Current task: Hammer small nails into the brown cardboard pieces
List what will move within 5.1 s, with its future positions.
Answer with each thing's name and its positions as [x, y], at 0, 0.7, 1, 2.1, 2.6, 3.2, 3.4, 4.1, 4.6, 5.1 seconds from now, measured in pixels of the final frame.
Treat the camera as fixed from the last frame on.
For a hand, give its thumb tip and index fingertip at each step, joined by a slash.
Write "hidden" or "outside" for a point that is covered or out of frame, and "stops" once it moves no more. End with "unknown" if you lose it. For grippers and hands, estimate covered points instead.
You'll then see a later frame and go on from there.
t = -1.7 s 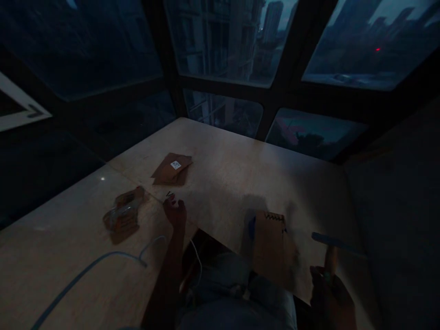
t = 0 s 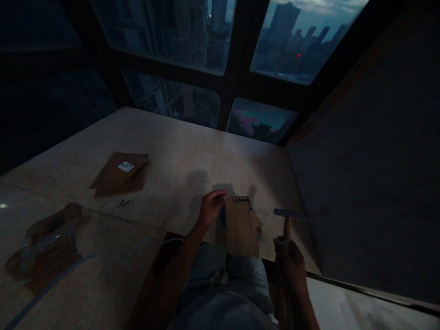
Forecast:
wooden-handled hammer: [287, 235] [286, 232] [284, 230] [251, 215] [255, 214] [250, 214] [256, 213] [263, 217] stops
left hand: [226, 197]/[227, 193] [231, 200]/[234, 195] [231, 201]/[235, 196] [230, 203]/[234, 195] [231, 203]/[234, 197] [231, 204]/[233, 197] [231, 203]/[234, 197] [236, 204]/[237, 192] stops
right hand: [276, 238]/[276, 241] [276, 234]/[277, 238] [274, 233]/[275, 235] [252, 223]/[246, 220] [255, 220]/[249, 220] [252, 222]/[247, 223] [256, 219]/[250, 221] [260, 222]/[255, 225] [251, 226]/[254, 222] [256, 223]/[255, 221]

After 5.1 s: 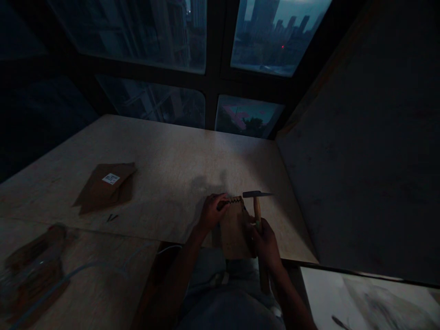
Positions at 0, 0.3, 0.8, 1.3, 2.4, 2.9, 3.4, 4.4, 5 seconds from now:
wooden-handled hammer: [258, 216] [254, 215] [248, 213] [245, 214] [261, 219] [269, 219] [269, 221] [270, 225] [266, 221]
small dark nail: [115, 217] [115, 217] [115, 217] [115, 217] [115, 217] [115, 217] [149, 212] [217, 202] hidden
left hand: [227, 204]/[228, 194] [226, 204]/[227, 194] [226, 205]/[227, 196] [226, 205]/[226, 196] [212, 209]/[211, 198] [119, 228]/[107, 223] [111, 221]/[116, 220] [218, 202]/[220, 203] [219, 204]/[224, 203]
right hand: [250, 223]/[249, 220] [252, 223]/[247, 220] [247, 222]/[244, 223] [247, 224]/[243, 225] [257, 227]/[255, 232] [262, 229]/[262, 233] unknown

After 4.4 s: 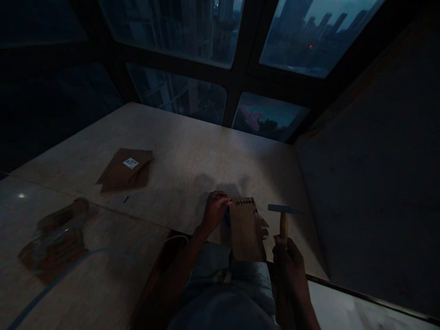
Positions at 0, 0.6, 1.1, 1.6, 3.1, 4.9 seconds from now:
wooden-handled hammer: [283, 232] [279, 226] [263, 218] [251, 219] [262, 218] [270, 223]
small dark nail: [126, 199] [126, 199] [126, 199] [126, 199] [126, 199] [150, 194]
left hand: [230, 200]/[231, 201] [230, 202]/[235, 201] [230, 203]/[235, 204] [229, 204]/[234, 203] [239, 205]/[240, 202] [151, 196]/[153, 194]
right hand: [276, 236]/[277, 248] [274, 233]/[271, 241] [261, 228]/[255, 224] [253, 227]/[249, 224] [260, 225]/[254, 222] [266, 232]/[262, 233]

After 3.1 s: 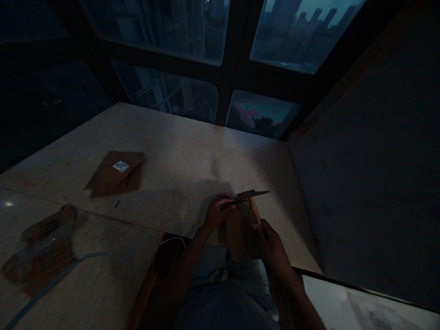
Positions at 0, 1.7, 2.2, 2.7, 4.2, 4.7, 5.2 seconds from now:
wooden-handled hammer: [256, 217] [263, 221] [271, 226] hidden [249, 218] stops
small dark nail: [117, 204] [140, 199] [220, 204] [222, 202] hidden hidden hidden
left hand: [233, 205]/[234, 202] [143, 199]/[145, 198] [221, 202]/[221, 204] [222, 202]/[225, 203] [223, 205]/[227, 205] [224, 208]/[226, 205] [227, 209]/[228, 204]
right hand: [254, 224]/[249, 221] [260, 231]/[256, 232] [266, 235]/[264, 243] unknown

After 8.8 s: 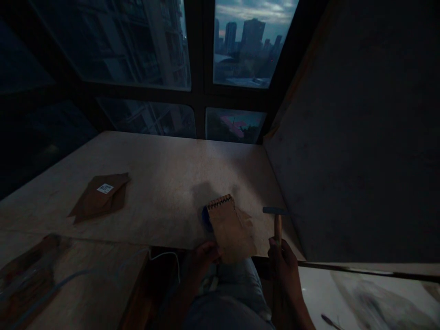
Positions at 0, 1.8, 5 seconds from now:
brown cardboard piece with a row of nails: [230, 229] [266, 217] [266, 216]
left hand: [223, 248]/[222, 252] [257, 229]/[258, 227] [233, 265]/[230, 269]
right hand: [272, 240]/[271, 249] [280, 241]/[276, 237] [230, 267]/[223, 263]

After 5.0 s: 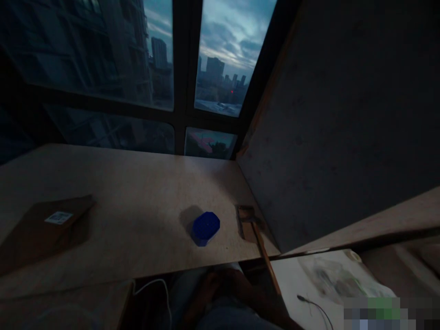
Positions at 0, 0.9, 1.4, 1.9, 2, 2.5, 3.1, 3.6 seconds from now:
wooden-handled hammer: [261, 244] [261, 244] [257, 234] [257, 235] [258, 235] [274, 248] [214, 241] [132, 254]
brown cardboard piece with a row of nails: [248, 223] [248, 223] [248, 223] [247, 225] [248, 225] [252, 224] [122, 302] outside
left hand: [224, 278]/[221, 284] [222, 276]/[218, 283] [244, 236]/[240, 231] [247, 230]/[244, 227] [247, 230]/[244, 227] [245, 229]/[244, 227] outside/[106, 329] outside

